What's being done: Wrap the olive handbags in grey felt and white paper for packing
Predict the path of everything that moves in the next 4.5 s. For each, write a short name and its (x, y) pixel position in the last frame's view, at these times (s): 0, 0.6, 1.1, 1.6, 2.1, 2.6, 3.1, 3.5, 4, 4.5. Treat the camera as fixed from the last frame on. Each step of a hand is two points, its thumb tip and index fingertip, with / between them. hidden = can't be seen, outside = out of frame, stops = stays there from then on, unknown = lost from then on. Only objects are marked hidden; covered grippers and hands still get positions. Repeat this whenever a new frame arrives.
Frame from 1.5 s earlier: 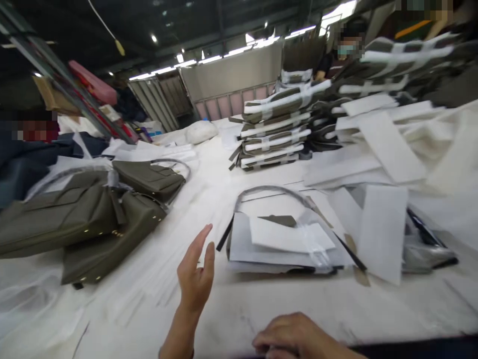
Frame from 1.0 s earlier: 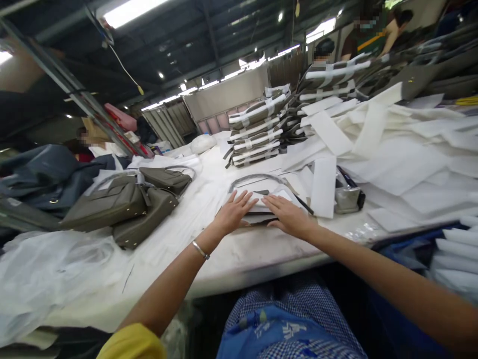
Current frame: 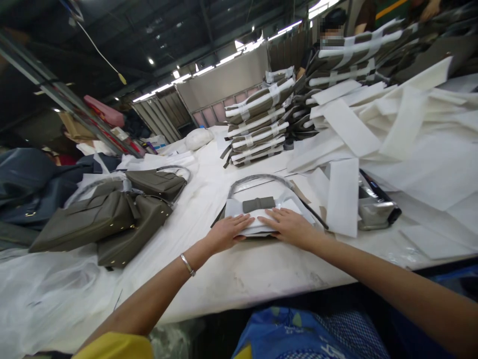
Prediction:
olive handbag wrapped in grey felt and white padding: (261, 212) (267, 223) (267, 222) (269, 224) (271, 223) (266, 222) (263, 222) (263, 220) (254, 216) (250, 213)
left hand: (244, 239)/(255, 220) (244, 252)/(256, 238) (237, 237)/(236, 220) (234, 219)/(225, 201) (229, 217)/(229, 207) (249, 254)/(253, 237) (239, 254)/(250, 242) (240, 254)/(252, 239) (236, 251)/(244, 237) (238, 249)/(238, 234)
right hand: (275, 233)/(260, 219) (268, 247)/(254, 228) (267, 248)/(253, 227) (268, 250)/(252, 229) (258, 237)/(251, 226) (259, 241)/(249, 231) (266, 245)/(249, 237) (284, 260)/(280, 254) (272, 252)/(274, 239) (253, 257)/(252, 238)

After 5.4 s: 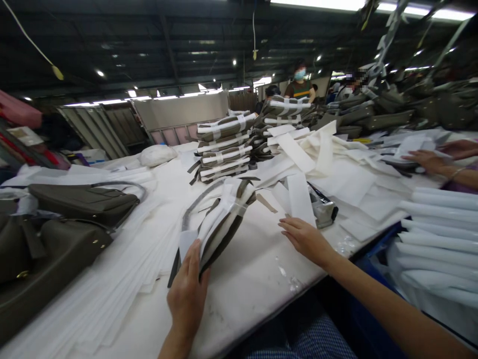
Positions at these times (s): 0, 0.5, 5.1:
olive handbag wrapped in grey felt and white padding: (217, 221) (213, 224) (219, 238)
left hand: (200, 266)/(196, 243) (201, 264)/(191, 243) (223, 269)/(232, 252)
right hand: (286, 229)/(279, 223) (292, 223)/(291, 202) outside

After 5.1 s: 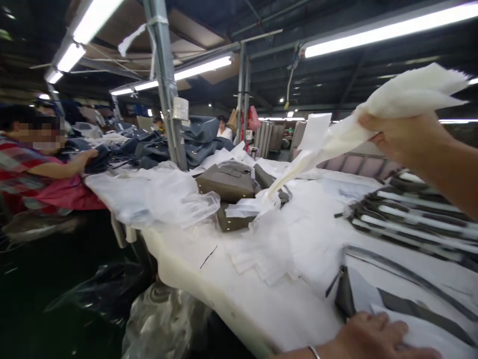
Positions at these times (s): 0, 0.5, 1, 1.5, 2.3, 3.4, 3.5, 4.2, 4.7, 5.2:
olive handbag wrapped in grey felt and white padding: (407, 319) (425, 302) (400, 282) (411, 286) (391, 284) outside stops
bundle of thin white paper strips: (358, 128) hidden outside outside outside outside outside outside hidden outside
left hand: outside (343, 291)/(375, 294) (335, 282)/(353, 277) (340, 285)/(362, 277) (326, 282)/(349, 274) outside outside outside unknown

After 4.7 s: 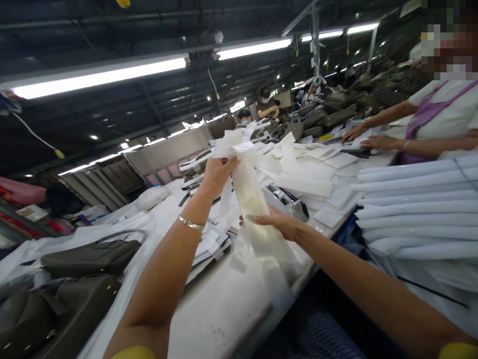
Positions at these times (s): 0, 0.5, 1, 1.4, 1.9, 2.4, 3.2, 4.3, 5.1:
bundle of thin white paper strips: (252, 209) (269, 241) (271, 227) (277, 232) (280, 237) (279, 238) (275, 235) (271, 230) (271, 230)
single thin white paper strip: hidden hidden hidden hidden hidden hidden hidden (210, 229) (183, 235)
left hand: (243, 159)/(239, 155) (235, 183)/(234, 188) (257, 229)/(253, 219) (262, 230)/(265, 234) (245, 205)/(241, 202) (239, 198)/(236, 197) unknown

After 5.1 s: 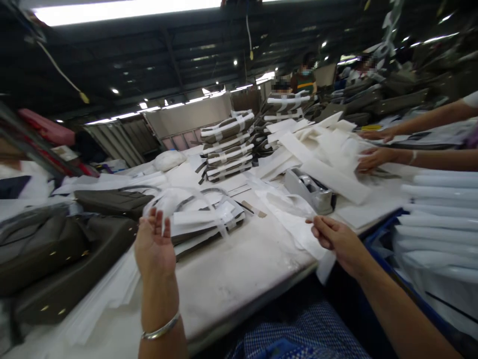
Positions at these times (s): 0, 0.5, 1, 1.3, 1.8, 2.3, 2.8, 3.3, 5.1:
bundle of thin white paper strips: (291, 214) (291, 214) (291, 214) (291, 214) (291, 214) (291, 214) (291, 214) (291, 214) (283, 206)
single thin white paper strip: (205, 197) (201, 197) (320, 255) (318, 239) (272, 230) (237, 221) (249, 218) (251, 230) hidden
left hand: (142, 218)/(147, 220) (145, 224)/(148, 225) (318, 259)/(309, 247) (298, 243)/(299, 247) (262, 203)/(273, 201) (194, 179)/(205, 176) (227, 208)/(236, 210) (251, 222)/(255, 225) (205, 227)/(207, 215)
right hand: (314, 218)/(308, 225) (348, 279)/(353, 286) (325, 256)/(320, 275) (340, 287)/(342, 304) (274, 259)/(262, 242) (256, 243)/(256, 255) (254, 222)/(248, 231) (246, 237)/(249, 250) (278, 234)/(271, 220)

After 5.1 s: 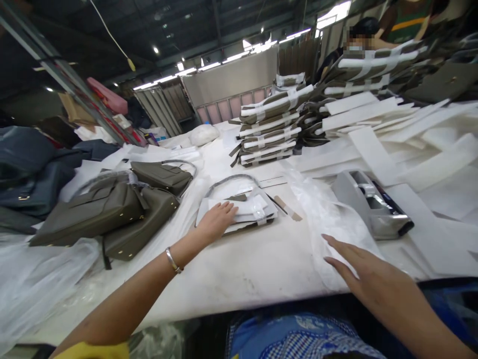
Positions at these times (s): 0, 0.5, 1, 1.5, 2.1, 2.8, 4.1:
olive handbag wrapped in grey felt and white padding: (239, 209) (237, 211) (244, 214) (252, 220) (247, 216) (244, 211) (243, 208)
bundle of thin white paper strips: (329, 221) (336, 231) stops
left hand: (235, 220)/(239, 209) (225, 230)/(227, 216) (231, 237)/(235, 220) (248, 256)/(246, 228) (230, 242)/(232, 222) (230, 240)/(229, 219) (226, 239)/(225, 217)
right hand: (319, 258)/(311, 236) (243, 235)/(245, 231) (245, 235)/(248, 232) (254, 232)/(250, 230) (294, 255)/(288, 240) (286, 267)/(282, 269) (261, 239)/(265, 229)

